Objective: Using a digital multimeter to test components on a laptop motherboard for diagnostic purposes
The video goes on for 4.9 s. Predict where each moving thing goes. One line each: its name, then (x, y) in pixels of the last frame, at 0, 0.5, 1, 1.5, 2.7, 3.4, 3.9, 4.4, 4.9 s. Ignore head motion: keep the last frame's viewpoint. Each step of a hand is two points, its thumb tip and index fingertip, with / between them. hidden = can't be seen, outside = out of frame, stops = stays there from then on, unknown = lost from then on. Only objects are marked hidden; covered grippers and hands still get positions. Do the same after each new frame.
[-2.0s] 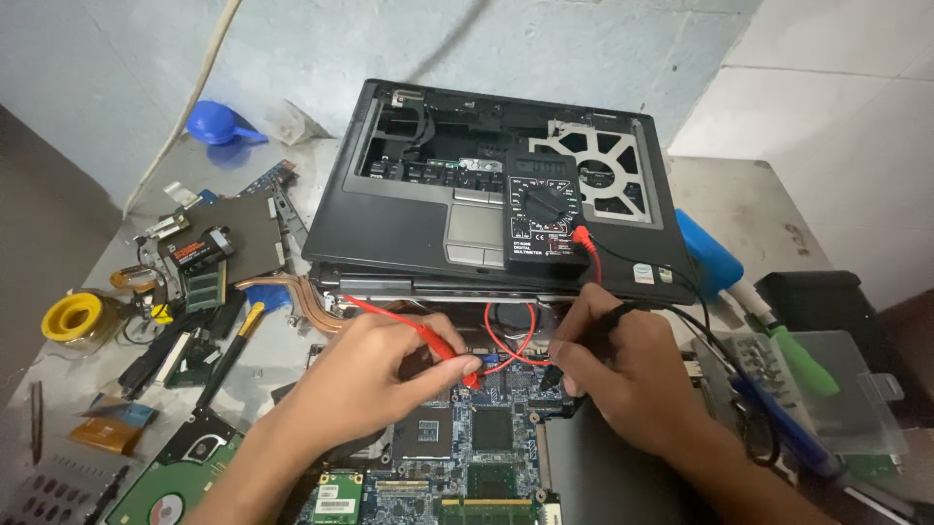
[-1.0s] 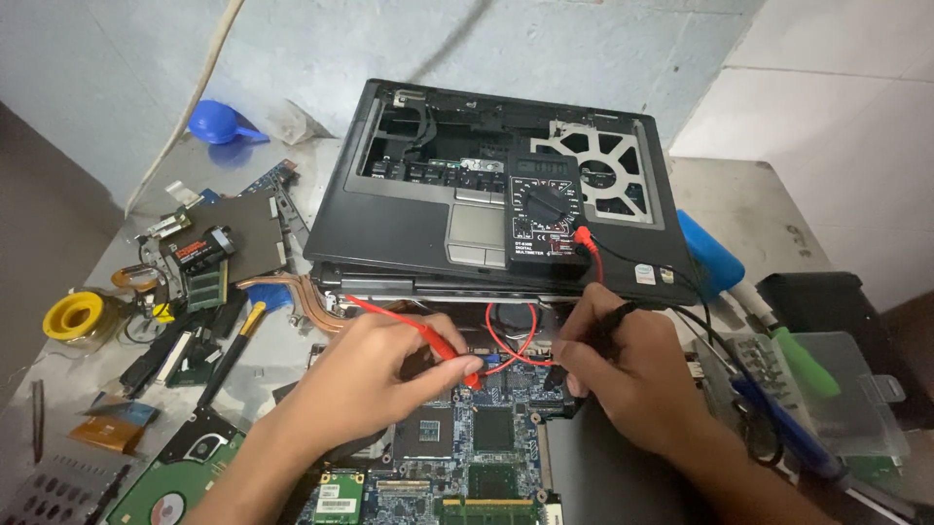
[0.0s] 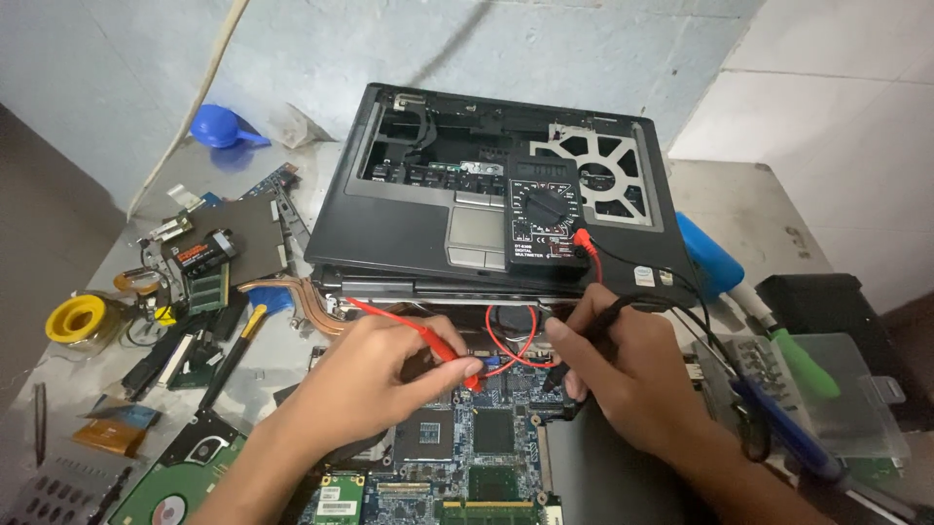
black multimeter probe: (578, 346) (577, 346) (570, 337) (566, 335) (560, 328) stops
left hand: (473, 368)/(411, 387) (475, 367)/(426, 389) (474, 367)/(432, 387) (474, 367)/(440, 381) (477, 361)/(453, 369) (473, 355)/(452, 365) (471, 354)/(450, 366) (469, 354)/(445, 375) (469, 352)/(445, 331)
right hand: (550, 327)/(575, 359) (548, 323)/(575, 352) (543, 339)/(553, 298) (556, 317)/(559, 325) (545, 328)/(552, 303) (542, 330)/(584, 329) (542, 329)/(585, 326) (543, 328)/(550, 310) (542, 330)/(550, 312)

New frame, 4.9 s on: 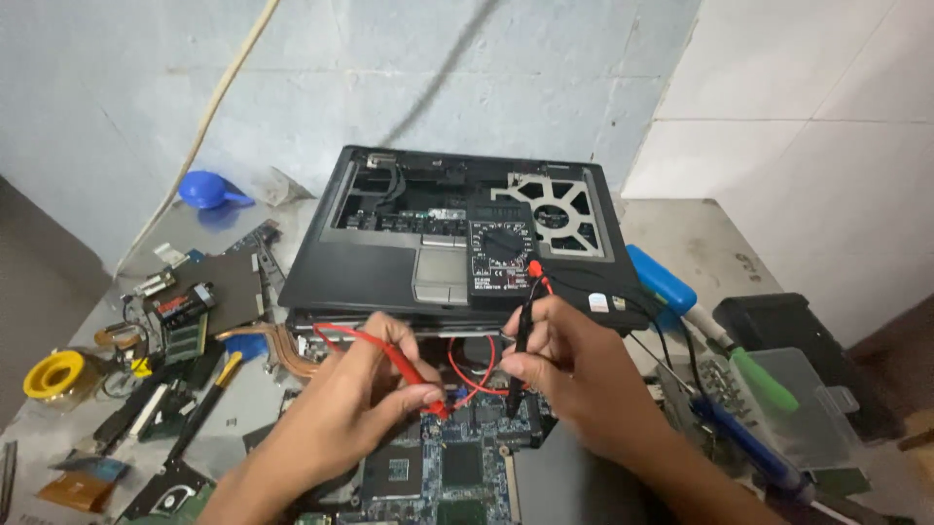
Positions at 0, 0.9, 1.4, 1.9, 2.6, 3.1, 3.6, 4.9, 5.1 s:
left hand: (435, 386)/(412, 366) (401, 348)/(399, 362) (418, 363)/(408, 371) (419, 361)/(413, 373) (419, 362)/(411, 371) stops
right hand: (507, 361)/(512, 343) (506, 364)/(511, 344) (505, 366)/(514, 340) (504, 365)/(516, 342) (502, 367)/(514, 340) (505, 364)/(515, 343) (504, 366)/(509, 349) (517, 344)/(510, 343) (517, 346)/(513, 341)

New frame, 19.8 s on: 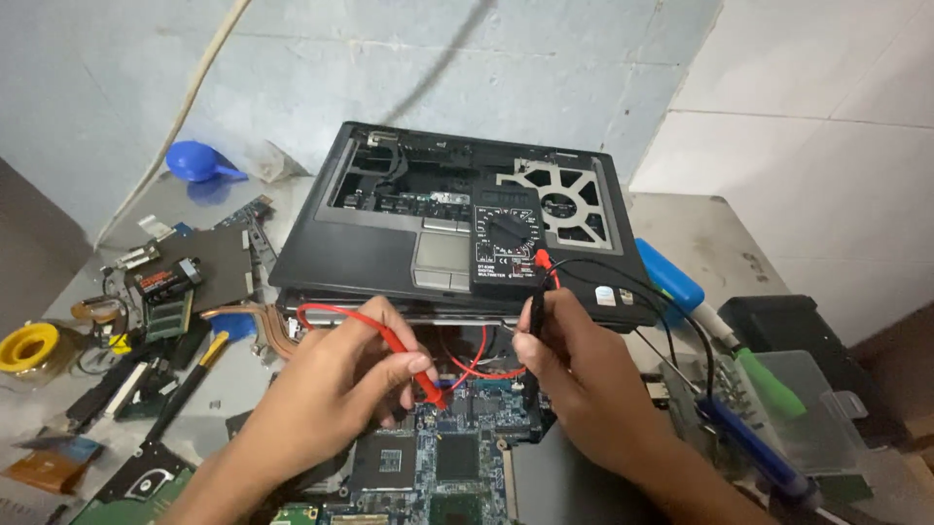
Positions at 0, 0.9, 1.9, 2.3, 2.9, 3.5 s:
black multimeter probe: (533, 350) (538, 340) (577, 322) (566, 334) (559, 349) (557, 363)
right hand: (520, 339)/(518, 335) (526, 329)/(536, 333) (591, 279)/(585, 290) (577, 290)/(577, 312) (563, 311)/(562, 324) (550, 330)/(554, 325)

